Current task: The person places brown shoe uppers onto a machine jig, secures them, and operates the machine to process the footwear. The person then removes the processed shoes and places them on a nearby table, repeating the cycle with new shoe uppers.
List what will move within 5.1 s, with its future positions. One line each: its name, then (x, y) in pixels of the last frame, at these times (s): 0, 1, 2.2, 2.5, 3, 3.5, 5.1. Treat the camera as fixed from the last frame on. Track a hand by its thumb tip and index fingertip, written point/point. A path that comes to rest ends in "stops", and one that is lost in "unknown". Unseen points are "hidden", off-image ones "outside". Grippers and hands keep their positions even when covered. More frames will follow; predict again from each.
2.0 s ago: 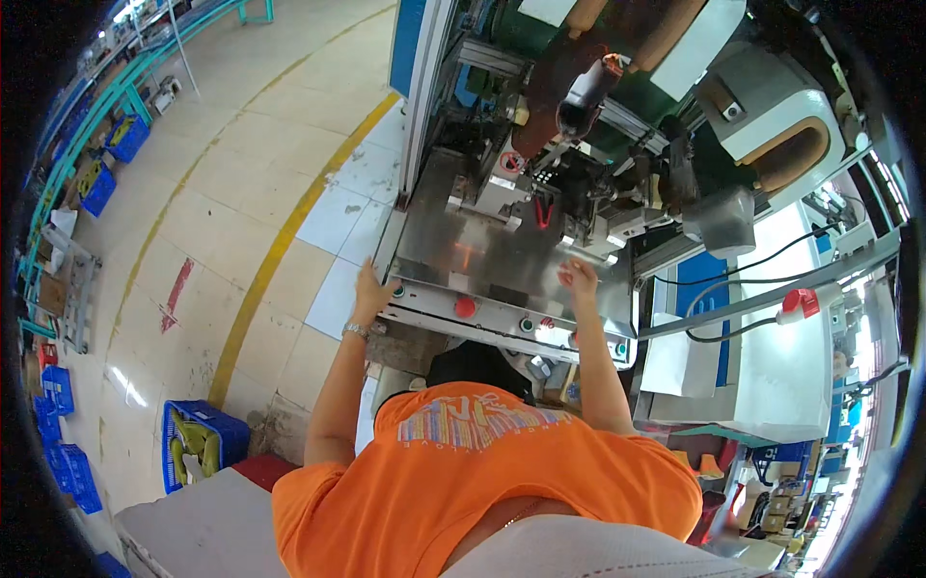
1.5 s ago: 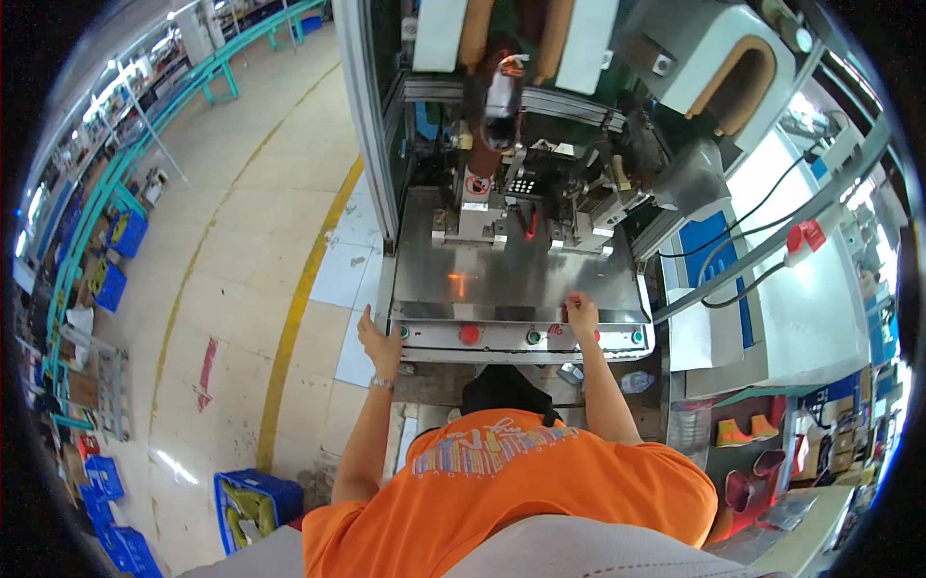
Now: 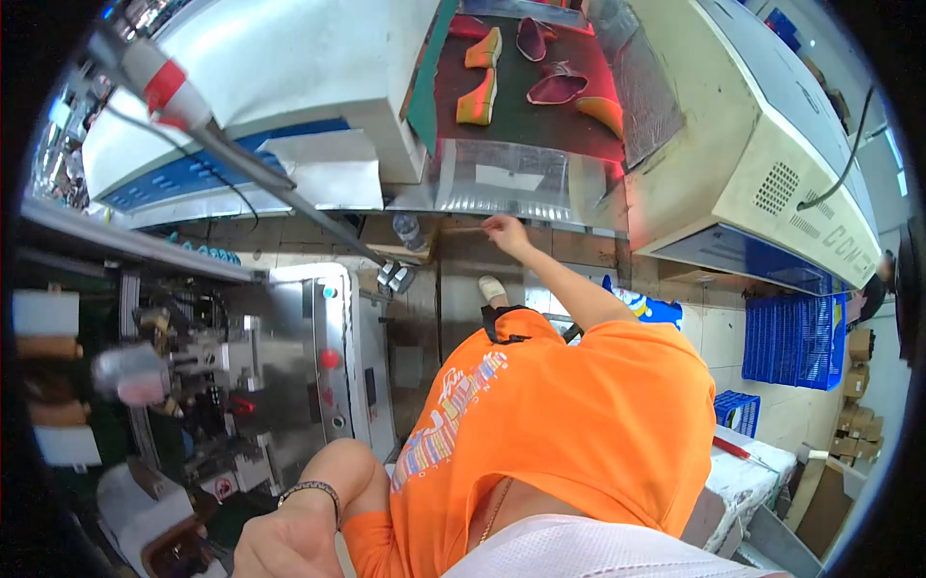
brown leather shoe upper: (557, 87) (546, 74) (519, 175) (519, 175) (519, 175) (519, 175) (328, 426)
brown leather shoe upper: (532, 39) (532, 39) (527, 72) (512, 120) (521, 139) (518, 140) hidden
left hand: outside (386, 62)/(357, 35) (385, 64)/(357, 35) (390, 58)/(363, 30) (389, 215)/(389, 204) (422, 253)/(424, 239) (341, 507)/(295, 491)
right hand: (488, 229)/(483, 225) (539, 92)/(547, 93) (541, 74)/(544, 60) (535, 164)/(533, 139) (539, 158)/(538, 160) (524, 156)/(522, 146) (289, 392)/(282, 385)

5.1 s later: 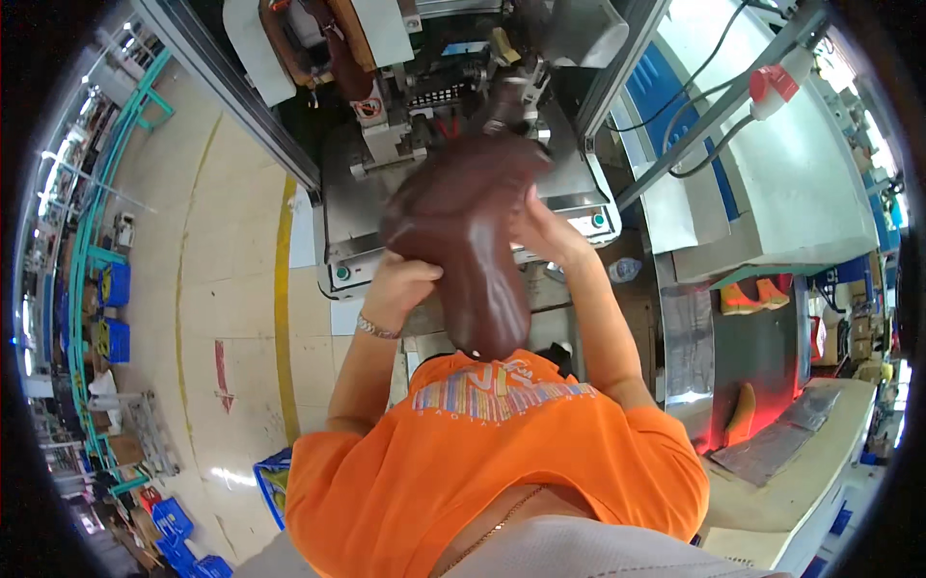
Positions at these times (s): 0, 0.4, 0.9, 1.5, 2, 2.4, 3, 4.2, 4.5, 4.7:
brown leather shoe upper: (466, 231) (559, 204) (584, 34) (571, 42) (579, 33) (573, 30) (570, 26) (562, 16) stops
left hand: (436, 268)/(435, 207) (496, 158)/(519, 150) outside outside (618, 137)/(632, 93) (603, 150)/(610, 93) (578, 151)/(589, 103) (367, 118)/(371, 103) (281, 125)/(276, 111) (314, 162)/(309, 147)
right hand: (530, 196)/(521, 184) (614, 139)/(592, 137) outside outside (579, 104)/(552, 99) (566, 94)/(556, 96) (558, 79)/(547, 77) (595, 222)/(604, 221) (577, 179)/(588, 169) (387, 61)/(390, 36)

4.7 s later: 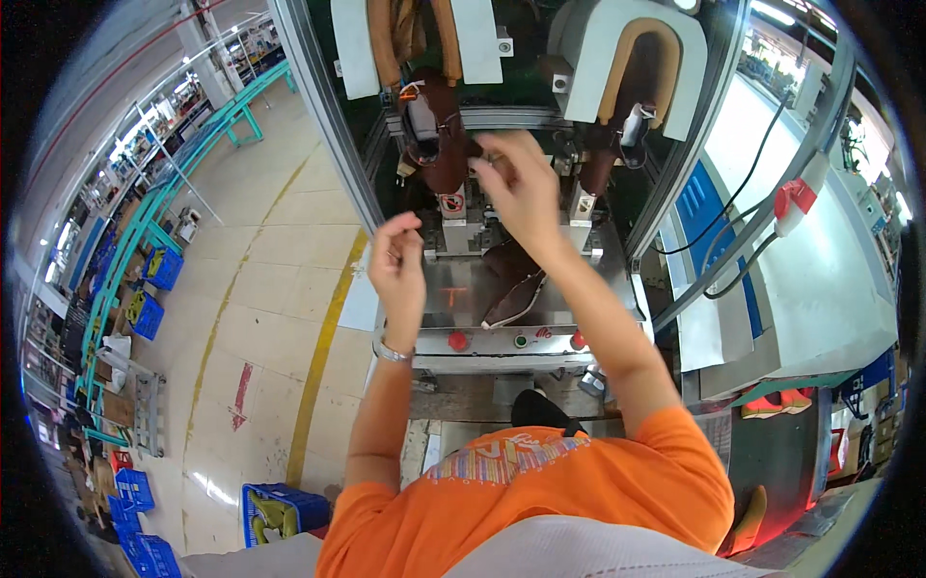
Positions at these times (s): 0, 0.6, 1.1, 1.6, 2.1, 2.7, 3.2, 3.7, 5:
brown leather shoe upper: (434, 133) (444, 248) (617, 330) (713, 460) (753, 417) (767, 396) (756, 402) hidden hidden
brown leather shoe upper: (514, 283) (514, 283) (514, 283) (514, 283) (514, 283) (514, 283) (514, 283) (514, 283) (490, 303)
left hand: (412, 236)/(411, 223) (388, 266)/(394, 245) (608, 310)/(614, 292) (697, 426)/(704, 410) (576, 388)/(566, 375) (529, 426)/(526, 418) (496, 437)/(489, 427) (497, 436)/(497, 432) (446, 271)/(465, 263)
right hand: (486, 169)/(492, 148) (492, 140)/(485, 123) (691, 350)/(651, 318) (715, 477)/(707, 462) (736, 419)/(753, 421) (759, 405)/(764, 403) (754, 404)/(762, 402) (754, 413)/(757, 405) (521, 272)/(501, 256)

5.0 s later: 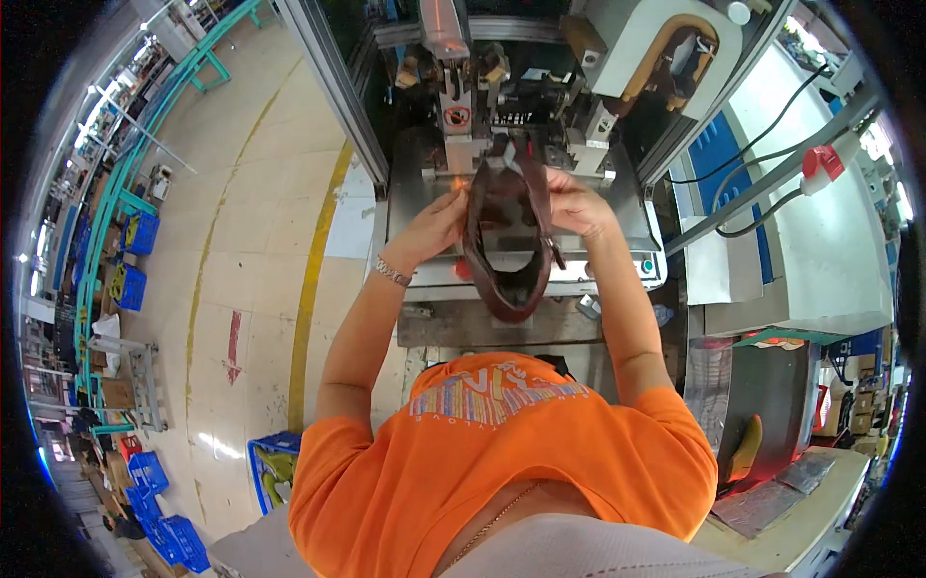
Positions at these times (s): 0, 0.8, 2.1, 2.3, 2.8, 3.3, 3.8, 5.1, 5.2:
brown leather shoe upper: (673, 69) (673, 69) (673, 69) (673, 69) (673, 69) (673, 69) (673, 69) (674, 95) (684, 102)
brown leather shoe upper: (509, 231) (448, 36) (442, 27) (440, 32) (441, 35) (442, 26) (442, 25) (441, 41) (441, 41)
left hand: (458, 196)/(477, 186) (405, 1)/outside (454, 106)/(459, 67) (457, 118)/(464, 73) (454, 131)/(460, 81) (449, 137)/(459, 85) (446, 133)/(459, 83) (416, 240)/(405, 218) (448, 235)/(445, 213)
right hand: (550, 198)/(524, 179) outside (488, 102)/(470, 102) (489, 91)/(470, 93) (487, 98)/(469, 97) (479, 100)/(466, 103) (474, 105)/(462, 107) (738, 124)/(742, 105) (748, 118)/(746, 98)

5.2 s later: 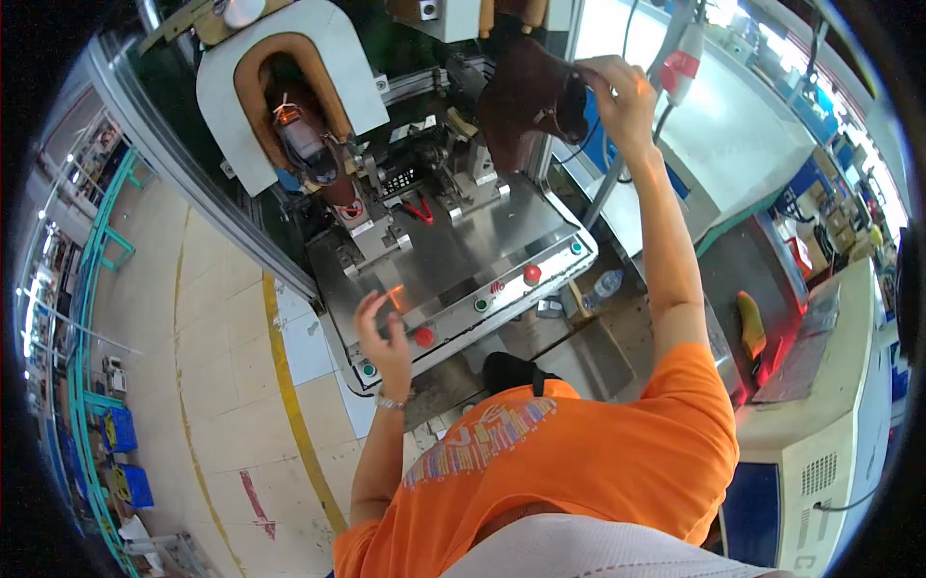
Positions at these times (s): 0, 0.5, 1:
brown leather shoe upper: (531, 98) (572, 268) (665, 325)
left hand: (393, 319)/(381, 301) (593, 275)/(566, 246) (638, 303)/(635, 317)
right hand: (590, 80)/(580, 65) (586, 217)/(598, 188) (666, 331)/(668, 325)

